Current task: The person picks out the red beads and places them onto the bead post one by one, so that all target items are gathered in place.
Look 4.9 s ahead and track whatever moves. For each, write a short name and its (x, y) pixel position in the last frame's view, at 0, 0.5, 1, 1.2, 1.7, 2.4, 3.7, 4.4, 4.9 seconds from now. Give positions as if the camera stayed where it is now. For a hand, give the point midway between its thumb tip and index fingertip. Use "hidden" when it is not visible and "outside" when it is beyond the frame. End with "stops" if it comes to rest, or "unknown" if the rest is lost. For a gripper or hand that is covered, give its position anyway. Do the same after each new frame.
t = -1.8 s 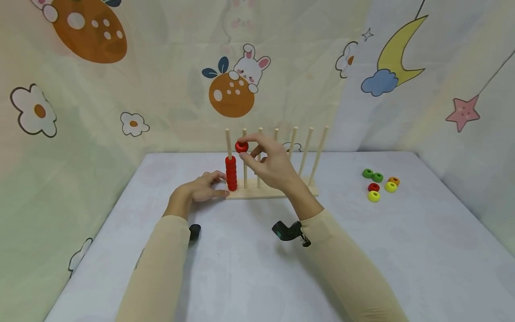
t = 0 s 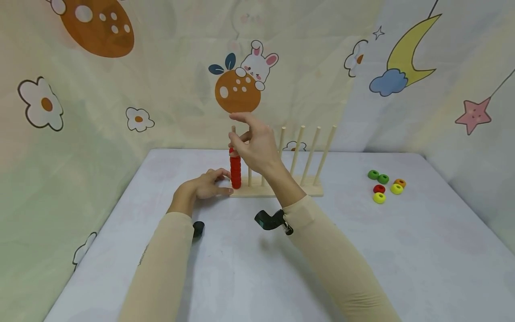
right hand: (230, 125) (239, 137) (264, 141) (270, 144) (285, 153) (310, 164) (362, 166) (378, 173) (374, 181)

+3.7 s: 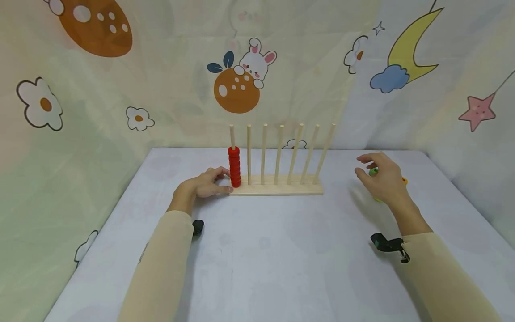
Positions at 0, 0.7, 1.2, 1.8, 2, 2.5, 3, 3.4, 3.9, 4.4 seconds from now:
red wooden bead: (379, 187) (379, 187) (379, 187) (377, 185) (376, 184) (374, 177) (366, 171) (359, 167) (349, 162) (332, 163)
right hand: (362, 164) (378, 171) (374, 179) (376, 184) (375, 183) (373, 176) (362, 170) (358, 169) (347, 164) (328, 164)

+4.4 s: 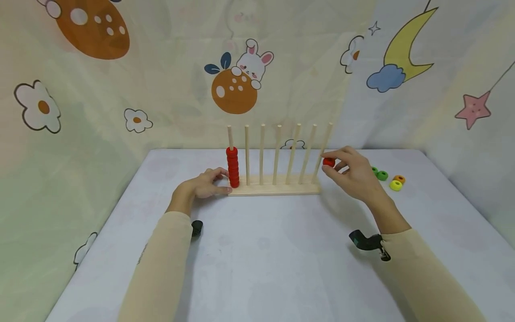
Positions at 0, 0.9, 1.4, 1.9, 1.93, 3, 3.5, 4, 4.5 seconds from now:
red wooden bead: (328, 162) (303, 166) (284, 169) (271, 166) (270, 165) (238, 134) (231, 122) (229, 125) (232, 143)
right hand: (326, 163) (301, 167) (282, 170) (268, 166) (268, 166) (237, 136) (230, 122) (228, 125) (235, 140)

